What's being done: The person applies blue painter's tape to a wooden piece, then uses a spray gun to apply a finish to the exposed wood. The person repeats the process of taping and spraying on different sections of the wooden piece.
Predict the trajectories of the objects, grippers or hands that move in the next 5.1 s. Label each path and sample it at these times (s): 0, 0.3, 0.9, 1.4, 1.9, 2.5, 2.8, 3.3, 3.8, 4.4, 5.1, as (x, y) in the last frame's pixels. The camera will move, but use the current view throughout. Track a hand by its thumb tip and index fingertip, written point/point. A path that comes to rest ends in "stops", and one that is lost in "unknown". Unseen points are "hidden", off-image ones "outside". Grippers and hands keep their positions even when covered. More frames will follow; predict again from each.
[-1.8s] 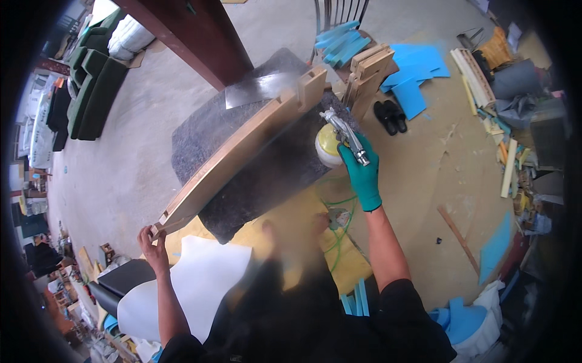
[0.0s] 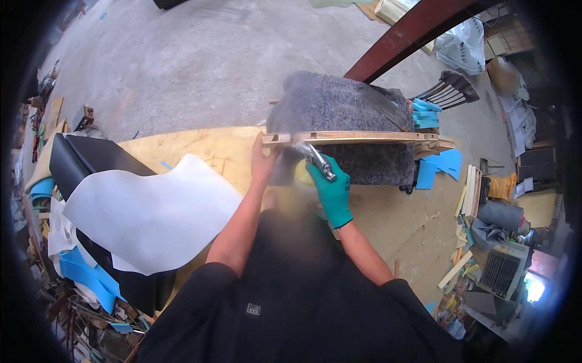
spray gun with yellow-lidded cup: (312, 165) (311, 165) (307, 167) (298, 169) (326, 171) (335, 171) (349, 171) (381, 169) (375, 170) (380, 169) (412, 169)
left hand: (278, 146)/(262, 132) (279, 147)/(265, 135) (280, 150)/(264, 134) (280, 151)/(261, 134) (275, 147)/(261, 132) (274, 147)/(262, 132) (272, 147)/(261, 132) (267, 148)/(254, 133) (265, 150)/(250, 134) (265, 150)/(248, 135) (259, 152)/(243, 137)
right hand: (309, 167)/(315, 155) (307, 166)/(314, 155) (303, 167)/(309, 158) (295, 171)/(302, 157) (326, 173)/(333, 163) (338, 168)/(345, 162) (356, 167)/(361, 162) (392, 165)/(393, 164) (388, 166)/(390, 162) (392, 164)/(394, 161) (423, 164)/(424, 163)

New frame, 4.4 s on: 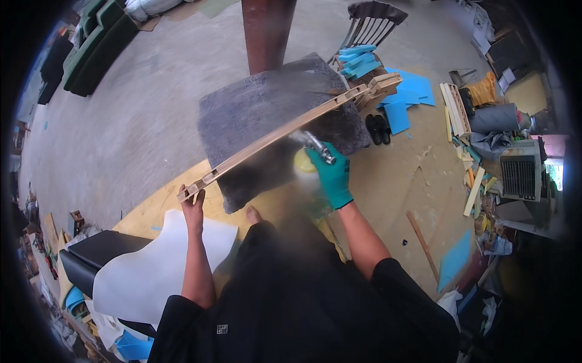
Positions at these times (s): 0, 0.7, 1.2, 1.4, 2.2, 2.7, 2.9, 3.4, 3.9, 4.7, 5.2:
curved slotted wooden panel: (273, 137) (276, 137) (277, 138) (278, 137) (280, 136) (280, 134) (275, 131) (282, 130) (273, 131) (241, 106) (228, 94)
spray gun with yellow-lidded cup: (310, 155) (360, 128) (368, 121) (370, 119) (381, 116) (377, 123) (362, 118) (360, 123) stops
left hand: (200, 191)/(184, 184) (197, 194)/(181, 188) (194, 196)/(179, 189) (194, 197)/(179, 190) (194, 198)/(178, 192) (191, 196)/(180, 189) (185, 196)/(178, 191) (191, 190)/(187, 188) (188, 192)/(187, 190) (170, 168)/(163, 162) (165, 161)/(153, 152)
right hand: (307, 151)/(311, 144) (357, 125)/(360, 122) (366, 119)/(368, 115) (369, 115)/(370, 115) (379, 112)/(380, 111) (377, 124)/(379, 121) (362, 128)/(365, 125) (358, 140)/(365, 136) (367, 211)/(367, 207) (334, 316)/(333, 318) (342, 305)/(348, 302)

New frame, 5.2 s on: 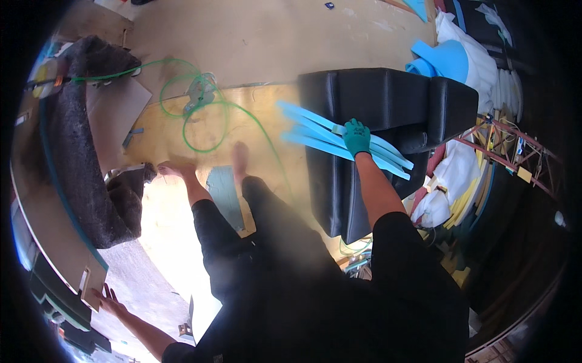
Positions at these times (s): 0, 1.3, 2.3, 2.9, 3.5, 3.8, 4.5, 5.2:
curved slotted wooden panel: (44, 213) (69, 179) (47, 195) (47, 195) (47, 195) (47, 195) (88, 159) (76, 196)
long blue foam strip: (346, 141) hidden hidden (38, 161) hidden hidden hidden (34, 264)
left hand: (92, 288)/(92, 289) (101, 253)/(110, 252) unknown

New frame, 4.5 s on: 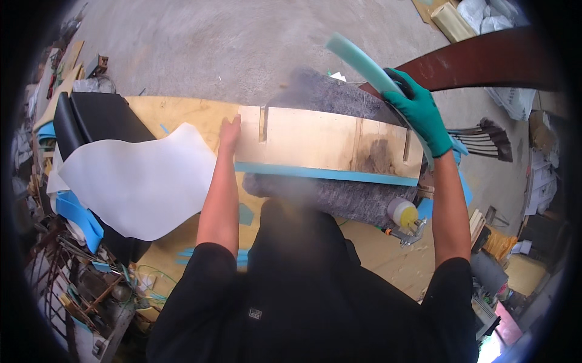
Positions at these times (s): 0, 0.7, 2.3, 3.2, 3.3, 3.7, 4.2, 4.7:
curved slotted wooden panel: (327, 142) (317, 155) (315, 166) (313, 170) (310, 169) (323, 171) (325, 174) (316, 169)
long blue foam strip: (400, 102) (338, 134) (311, 157) (322, 169) (324, 168) (332, 170) (333, 172) (335, 166)
left hand: (238, 113)/(231, 116) (224, 139)/(237, 132) (229, 140)/(242, 135) (218, 145)/(241, 143) (226, 142)/(240, 143) (227, 146)/(236, 144) (269, 178)/(271, 157) (269, 169)/(272, 155)
right hand: (385, 93)/(385, 72) (305, 132)/(296, 100) (287, 157)/(277, 137) (286, 162)/(275, 144) (286, 163)/(275, 143) (327, 180)/(328, 148) (326, 177)/(324, 157) (327, 165)/(321, 159)

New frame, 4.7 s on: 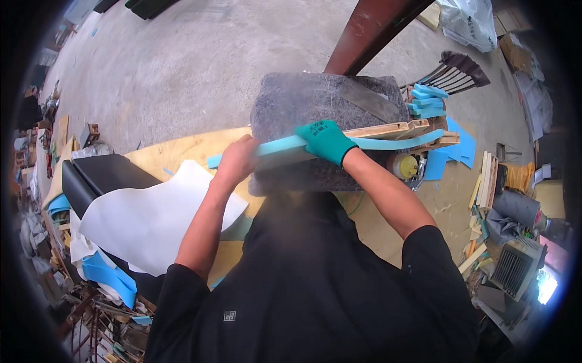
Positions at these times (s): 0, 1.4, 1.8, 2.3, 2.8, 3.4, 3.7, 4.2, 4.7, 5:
curved slotted wooden panel: (305, 154) (332, 147) (329, 148) (332, 149) (340, 147) (353, 145) (357, 144) (362, 141) (364, 140) (358, 142)
long blue foam strip: (314, 139) (344, 131) (340, 131) (342, 134) (349, 131) (362, 130) (372, 127) stops
left hand: (259, 161)/(257, 148) (305, 150)/(298, 134) (306, 149)/(299, 134) (310, 150)/(306, 135) (330, 144)/(326, 128) (348, 140)/(341, 124) (354, 140)/(349, 124) (362, 137)/(357, 121) (369, 137)/(364, 122) (378, 137)/(374, 123)
right hand: (307, 140)/(300, 138) (375, 137)/(372, 119) (369, 133)/(364, 119) (368, 135)/(363, 123) (365, 135)/(361, 123) (406, 136)/(405, 120) (409, 127)/(405, 110) (403, 126)/(399, 114) (400, 129)/(396, 117) (400, 130)/(396, 117)

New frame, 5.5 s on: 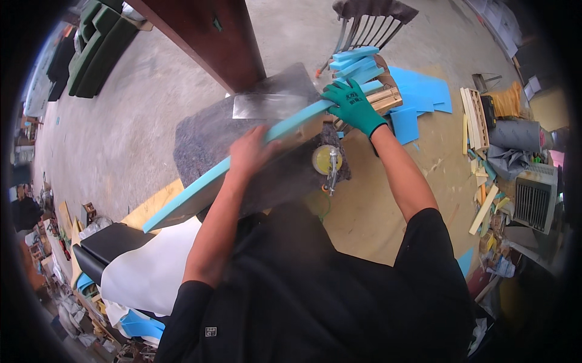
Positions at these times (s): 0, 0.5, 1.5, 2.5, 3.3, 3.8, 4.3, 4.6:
curved slotted wooden panel: (250, 165) (253, 163) (251, 163) (237, 171) (252, 183) (267, 177) (276, 169) (276, 166)
spray gun with yellow-lidded cup: (328, 162) (328, 162) (328, 162) (334, 166) (409, 239) (413, 163) (391, 83) (391, 82)
long blue foam strip: (271, 134) (272, 131) (271, 132) (252, 120) (269, 150) (277, 150) (282, 155) (282, 156)
left hand: (276, 143)/(266, 131) (274, 141)/(263, 134) (273, 146)/(261, 137) (211, 169)/(206, 156) (246, 168)/(247, 154) (265, 173)/(265, 142) (274, 180)/(276, 150) (273, 181)/(275, 151)
right hand: (330, 109)/(322, 92) (325, 104)/(317, 96) (325, 110)/(318, 96) (338, 177)/(344, 168) (415, 249)/(418, 242) (415, 169)/(415, 166) (392, 89)/(392, 87) (391, 86)/(393, 83)

